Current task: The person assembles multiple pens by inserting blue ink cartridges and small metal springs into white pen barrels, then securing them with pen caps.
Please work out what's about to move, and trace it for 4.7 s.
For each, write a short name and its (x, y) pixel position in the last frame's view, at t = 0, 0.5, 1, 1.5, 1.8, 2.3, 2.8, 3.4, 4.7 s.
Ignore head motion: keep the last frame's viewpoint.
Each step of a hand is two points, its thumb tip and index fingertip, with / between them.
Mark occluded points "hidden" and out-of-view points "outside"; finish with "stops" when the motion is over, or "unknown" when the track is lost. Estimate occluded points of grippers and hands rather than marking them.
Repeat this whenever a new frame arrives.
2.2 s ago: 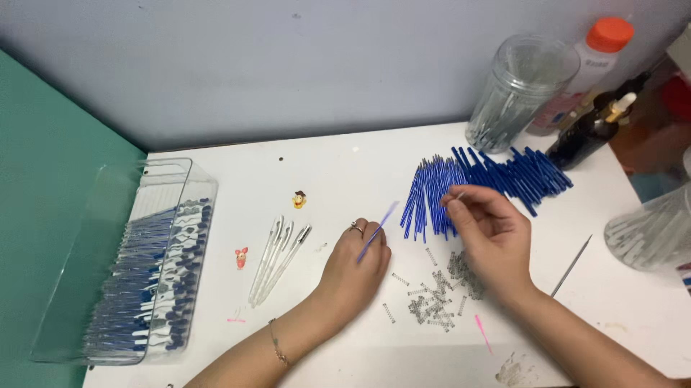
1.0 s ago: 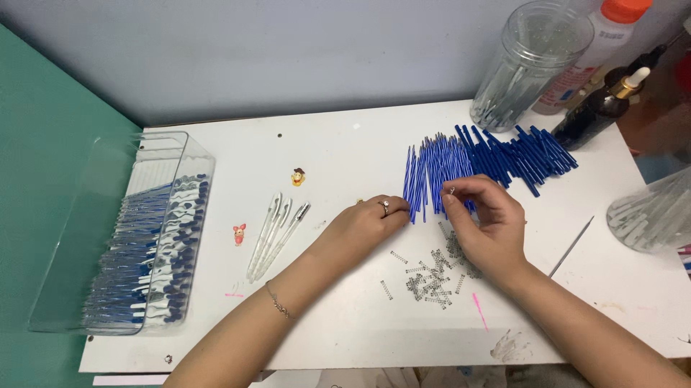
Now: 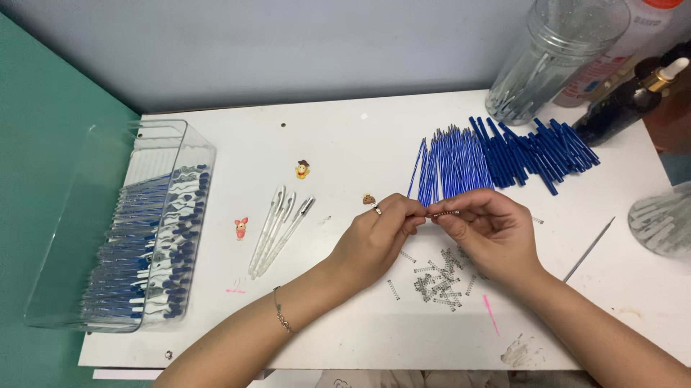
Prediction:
white and clear pen barrel: (287, 235) (287, 235) (287, 235) (306, 232) (319, 230) (343, 226) (352, 231) (361, 231) (410, 251)
thin blue ink cartridge: (457, 221) (448, 220) (438, 222) (453, 208) (454, 203) (434, 204) (431, 213) (426, 218) hidden
small metal spring: (445, 213) (439, 220) (424, 217) (440, 208) (433, 205) (405, 211) hidden hidden hidden
left hand: (421, 217)/(423, 216) (426, 229)/(425, 221) (420, 228)/(416, 188) (325, 213)/(302, 189) (313, 219)/(320, 203) (377, 221)/(378, 210) (388, 227)/(394, 219) (394, 229)/(415, 210) (410, 250)/(421, 224)
right hand: (439, 219)/(445, 205) (435, 228)/(435, 217) (416, 266)/(412, 243) (438, 219)/(436, 214) (457, 202)/(445, 195) (465, 199)/(441, 192) (465, 210)/(443, 200) (462, 214)/(445, 213) (529, 162)/(528, 152)

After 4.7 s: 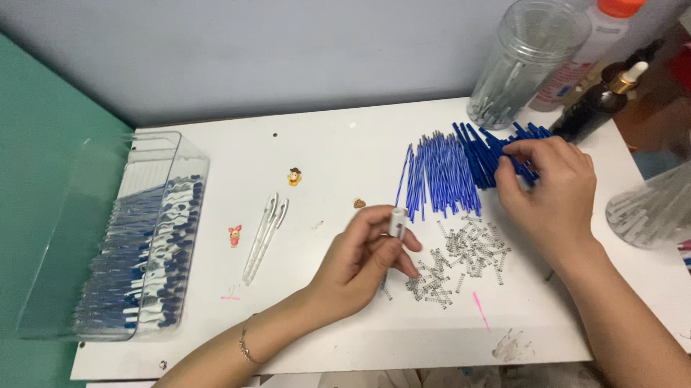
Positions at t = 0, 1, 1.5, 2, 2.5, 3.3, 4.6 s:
white and clear pen barrel: (393, 242) (375, 244) (379, 248) (371, 245) (238, 243) (89, 241) (96, 207)
white and clear pen barrel: (268, 240) (268, 240) (268, 240) (268, 240) (268, 240) (268, 240) (283, 198)
dark blue pen plunger cap: (520, 167) (430, 230) (433, 231) (423, 225) hidden hidden (110, 167)
left hand: (396, 245)/(406, 221) (397, 244)/(412, 224) (399, 248)/(416, 229) (399, 243)/(414, 218) (125, 181)/(138, 171) (164, 188)/(156, 176) (293, 180)/(288, 166)
right hand: (506, 161)/(505, 152) (455, 230)/(440, 228) (442, 240)/(425, 209) (447, 238)/(439, 187) (453, 212)/(447, 192) (446, 198)/(441, 190) (452, 195)/(462, 190)

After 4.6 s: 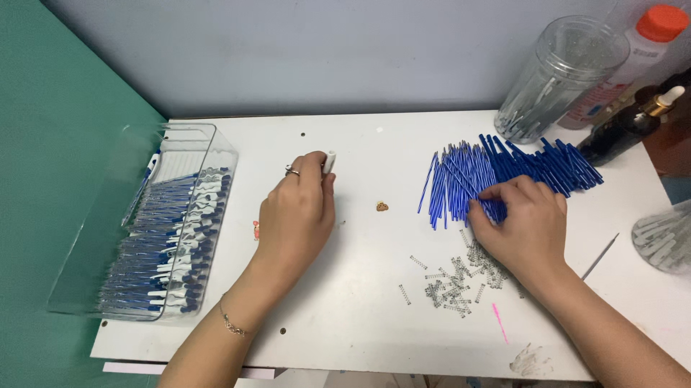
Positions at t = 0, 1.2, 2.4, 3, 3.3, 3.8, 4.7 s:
white and clear pen barrel: (315, 194) (344, 224) (350, 231) (337, 225) (341, 231) (356, 246) (347, 235)
thin blue ink cartridge: (491, 202) (452, 216) (438, 227) (438, 222) (437, 227) (438, 249) hidden
small metal spring: hidden (409, 211) (411, 224) (411, 220) (411, 228) hidden hidden
left hand: (324, 178)/(320, 165) (371, 212)/(379, 207) (376, 215)/(391, 220) (395, 213)/(374, 195) (394, 216)/(376, 209) (415, 257)/(408, 227) (400, 234)/(385, 225)
right hand: (476, 205)/(486, 200) (476, 217)/(469, 221) (458, 228)/(447, 227) (463, 222)/(455, 222) (465, 224)/(450, 227) (436, 247)/(427, 252) (526, 194)/(542, 175)

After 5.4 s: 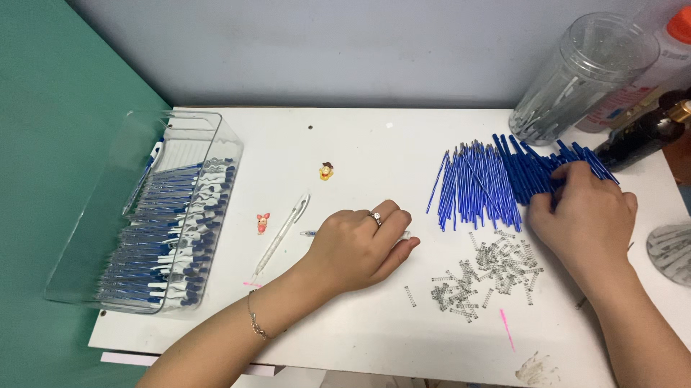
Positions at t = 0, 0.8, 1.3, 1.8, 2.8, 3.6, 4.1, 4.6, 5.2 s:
white and clear pen barrel: (355, 234) (353, 233) (354, 234) (359, 236) (378, 231) (390, 236) (392, 238) stops
dark blue pen plunger cap: hidden hidden hidden (549, 176) (458, 230) (457, 236) (457, 238) (456, 241) (454, 243)
left hand: (413, 235)/(394, 227) (412, 235)/(391, 228) (411, 235)/(390, 229) (387, 238)/(391, 231) (390, 230)/(417, 222) (406, 237)/(429, 223) (406, 240)/(433, 224) (406, 244)/(431, 231) (415, 244)/(436, 238)
right hand: (546, 196)/(561, 178) (543, 195)/(559, 176) (546, 195)/(560, 177) (544, 183)/(539, 166) (478, 237)/(471, 230) (482, 246)/(464, 234) (480, 247)/(466, 236) (483, 253)/(464, 239) (486, 261)/(462, 245)

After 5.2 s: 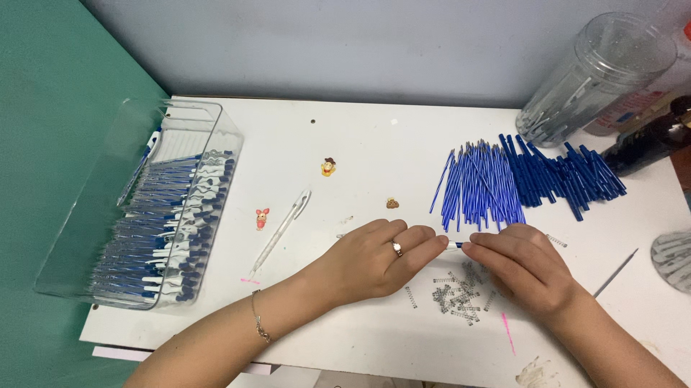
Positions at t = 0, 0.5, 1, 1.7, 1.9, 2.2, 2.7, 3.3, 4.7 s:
white and clear pen barrel: (397, 241) (400, 244) (404, 250) (414, 269) (414, 270) (416, 271) (430, 275) (436, 303) (436, 307)
dark blue pen plunger cap: (460, 245) (460, 245) (474, 247) (478, 241) (478, 241) (478, 242) (454, 223) (463, 246) (466, 251)
left hand: (420, 244)/(442, 239) (417, 246)/(442, 240) (412, 247)/(438, 235) (421, 257)/(439, 238) (421, 259)/(440, 240) (423, 261)/(440, 240) (426, 265)/(446, 244) (433, 287)/(458, 269) (446, 308)/(454, 275)
right hand: (492, 265)/(468, 247) (486, 263)/(467, 244) (482, 253)/(489, 241) (493, 238)/(483, 229) (494, 237)/(483, 228) (493, 239)/(480, 227) (487, 263)/(478, 208) (476, 256)/(457, 218) (475, 248)/(461, 234)

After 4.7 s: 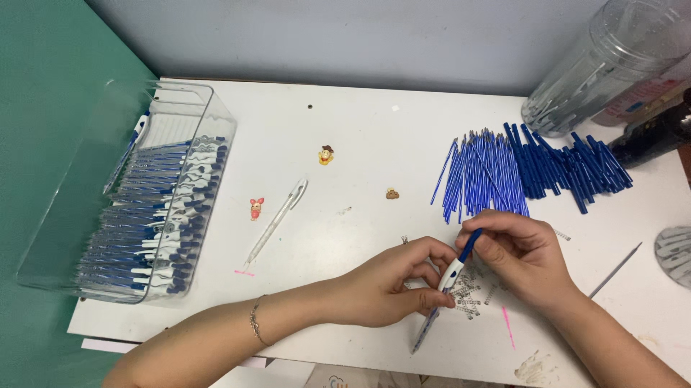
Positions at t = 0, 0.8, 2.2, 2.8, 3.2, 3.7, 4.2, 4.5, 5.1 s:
white and clear pen barrel: (437, 302) (438, 297) (432, 264) (433, 262) (433, 263) (431, 268) (431, 272) (431, 266) (290, 126)
dark blue pen plunger cap: (470, 245) (471, 248) (487, 223) (491, 228) (489, 227) hidden hidden hidden (338, 107)
left hand: (448, 303)/(457, 269) (446, 300)/(455, 271) (439, 268)/(448, 251) (439, 266)/(449, 253) (441, 273)/(448, 252) (441, 279)/(446, 258) (441, 278)/(447, 261) (442, 272)/(448, 255) (284, 136)/(291, 101)
right hand: (478, 241)/(465, 227) (475, 250)/(467, 242) (489, 232)/(477, 221) (491, 231)/(481, 228) (490, 231)/(477, 227) (485, 231)/(485, 243) (480, 232)/(495, 249) (485, 224)/(488, 243) (496, 218)/(481, 211)

